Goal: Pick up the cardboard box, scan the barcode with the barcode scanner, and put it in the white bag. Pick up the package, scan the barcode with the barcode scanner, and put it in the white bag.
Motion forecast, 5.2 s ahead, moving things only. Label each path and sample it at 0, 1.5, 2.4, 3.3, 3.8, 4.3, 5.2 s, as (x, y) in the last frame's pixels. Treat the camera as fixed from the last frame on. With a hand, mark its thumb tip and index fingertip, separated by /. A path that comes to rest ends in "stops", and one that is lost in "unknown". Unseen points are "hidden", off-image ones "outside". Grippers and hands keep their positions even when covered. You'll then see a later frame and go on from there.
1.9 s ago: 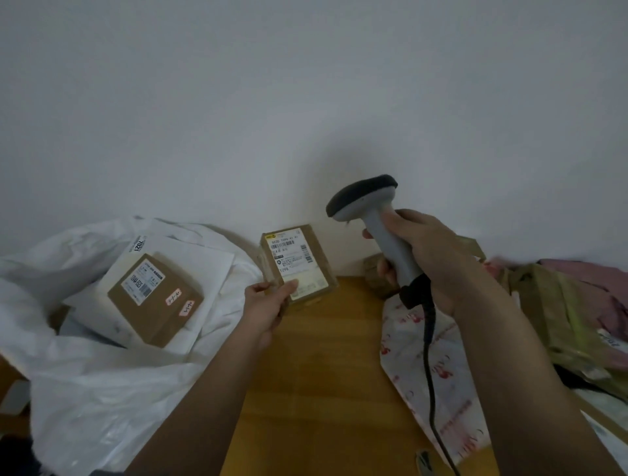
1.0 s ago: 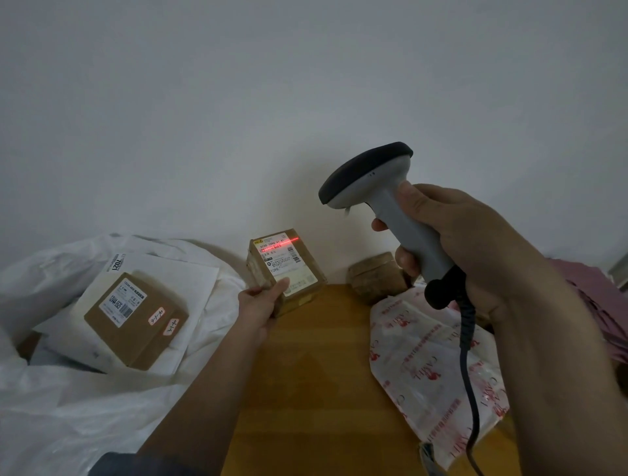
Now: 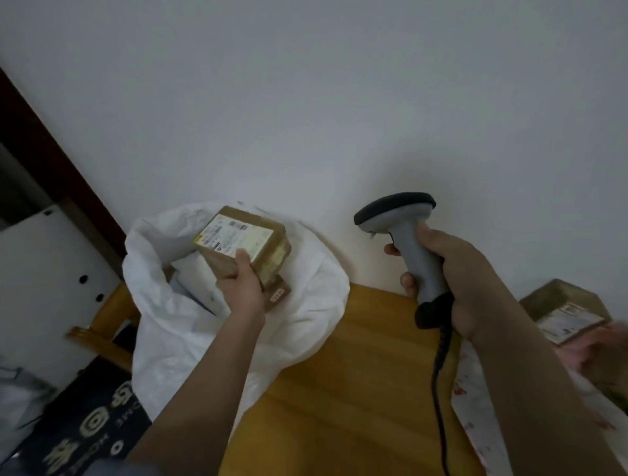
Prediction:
grey barcode scanner: (410, 243) outside outside (620, 413) (617, 423) (602, 437) (605, 431)
small taped cardboard box: (242, 243) hidden hidden (202, 268) stops
white plastic mailer with red print: (481, 412) outside outside (483, 462) (490, 472) (472, 460) (490, 468)
left hand: (240, 250)/(240, 265) (536, 402)/(515, 390) (567, 445)/(564, 448) (373, 442)/(383, 445) outside outside/(416, 469) outside
right hand: (412, 221)/(393, 232) outside outside (618, 384)/(613, 409) (612, 395)/(599, 410) (611, 421)/(592, 420) (605, 402)/(589, 413)

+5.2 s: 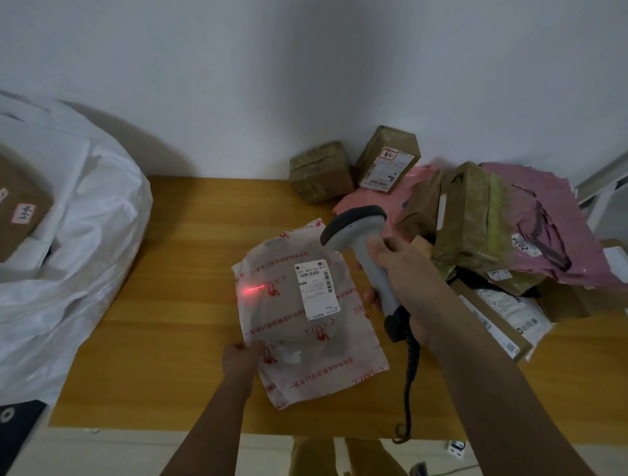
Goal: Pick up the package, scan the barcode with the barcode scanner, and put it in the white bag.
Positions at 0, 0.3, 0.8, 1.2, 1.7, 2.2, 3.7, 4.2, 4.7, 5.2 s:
grey barcode scanner: (369, 257) (374, 254) (393, 250) (416, 224) (340, 177) (214, 149) (58, 135) (22, 144) outside outside
white plastic mailer with red print: (306, 316) (306, 316) (306, 313) (286, 272) (232, 213) (94, 168) (14, 197) outside stops
large white woven bag: (61, 250) (61, 250) (61, 250) (61, 250) (61, 250) (61, 250) outside outside outside outside
left hand: (262, 347)/(252, 348) (264, 346)/(261, 347) (273, 336)/(266, 335) (239, 295)/(234, 287) (164, 263)/(154, 249) outside outside outside outside outside
right hand: (368, 231)/(361, 246) (373, 229)/(366, 244) (391, 228)/(385, 242) (382, 228)/(395, 235) (303, 204)/(312, 187) (176, 173)/(194, 164) (13, 152)/(38, 130) outside/(15, 143) outside outside

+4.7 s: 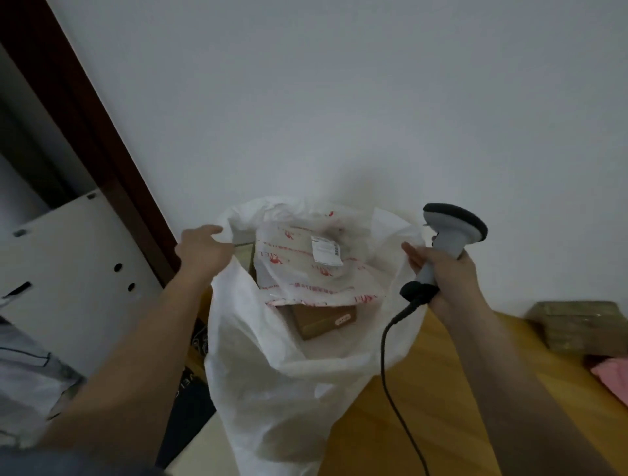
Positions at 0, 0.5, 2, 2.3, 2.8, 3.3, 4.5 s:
grey barcode scanner: (444, 245) (481, 228) outside outside outside outside outside
left hand: (228, 244)/(212, 224) (211, 253)/(207, 258) (570, 284)/(573, 276) outside outside outside outside
right hand: (415, 246)/(427, 235) (444, 232)/(459, 220) outside outside outside outside outside

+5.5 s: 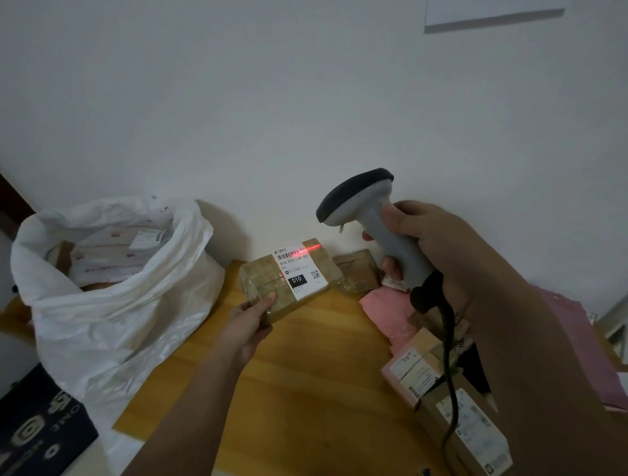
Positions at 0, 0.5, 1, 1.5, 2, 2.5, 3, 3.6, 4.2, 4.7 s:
grey barcode scanner: (381, 226) (391, 221) (348, 247) (275, 227) (277, 237) (435, 275) (529, 339) (517, 333) (449, 285) (434, 275)
tape-wrapped box with 010 label: (289, 279) (289, 282) (260, 285) (136, 239) (160, 238) stops
pink and yellow box: (416, 368) (416, 368) (416, 368) (416, 368) (416, 368) (416, 368) (416, 368) (397, 351) (371, 274) (359, 267)
left hand: (275, 295)/(267, 297) (276, 299)/(265, 303) (240, 306)/(246, 311) (129, 256)/(143, 272) (182, 256)/(177, 249) (341, 314)/(341, 313) (422, 405)/(390, 357) (401, 385)/(367, 347) (363, 313)/(356, 296) (390, 304)/(382, 291)
right hand: (378, 200)/(369, 220) (393, 195)/(381, 215) (343, 228)/(331, 240) (263, 218)/(263, 220) (264, 231)/(269, 232) (421, 264)/(426, 269) (513, 327)/(509, 325) (500, 324)/(499, 322) (425, 275)/(431, 278) (405, 269)/(417, 266)

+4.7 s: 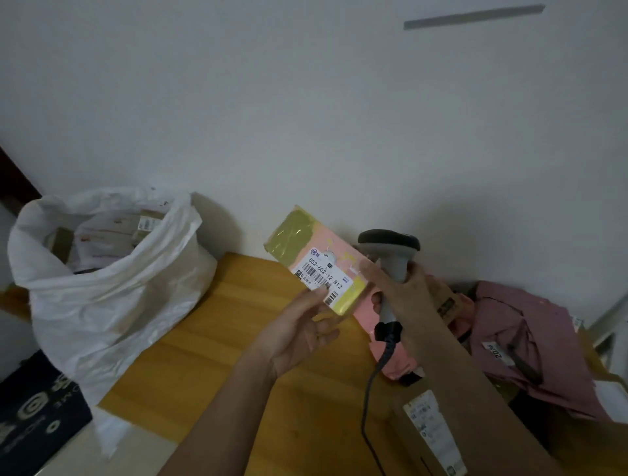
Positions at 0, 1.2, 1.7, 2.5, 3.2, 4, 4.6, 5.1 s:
grey barcode scanner: (391, 271) (360, 238) (360, 227) (333, 256) (217, 236) (303, 257) (511, 384) (476, 423)
pink and yellow box: (317, 260) (261, 279) (256, 280) (241, 283) (88, 206) (94, 258) stops
brown cardboard box with large white label: (430, 432) (430, 432) (430, 432) (430, 432) (430, 432) (430, 432) (430, 432) (422, 422)
left hand: (338, 296)/(342, 285) (244, 287)/(237, 293) (239, 288)/(234, 298) (217, 300)/(245, 325) (71, 217)/(100, 231) (236, 262)/(243, 264) (414, 402)/(389, 399) (427, 433)/(405, 426)
right hand: (359, 264)/(379, 262) (355, 206)/(350, 231) (354, 195)/(350, 221) (314, 251)/(317, 253) (201, 231)/(212, 229) (287, 250)/(298, 245) (491, 378)/(502, 366) (464, 423)/(472, 412)

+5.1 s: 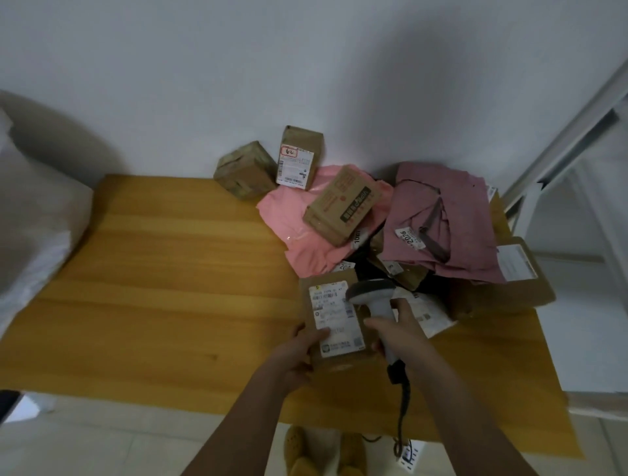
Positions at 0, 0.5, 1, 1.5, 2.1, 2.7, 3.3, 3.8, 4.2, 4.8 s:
grey barcode scanner: (380, 314) (305, 258) (161, 268) (105, 246) (19, 173) (43, 175) outside outside outside (77, 88)
brown cardboard box with large white label: (336, 319) (205, 264) (18, 287) (9, 286) (64, 251) (58, 254) outside outside outside outside
left hand: (334, 333)/(318, 327) (200, 286)/(197, 283) (49, 340)/(44, 308) (52, 344)/(5, 307) (106, 292)/(55, 269) (101, 290)/(57, 276) outside outside outside (27, 104)/(26, 90)
right hand: (367, 318)/(377, 304) (270, 253)/(312, 235) (78, 287)/(160, 250) (69, 218)/(94, 226) outside outside/(8, 159) outside outside outside (67, 61)/(72, 82)

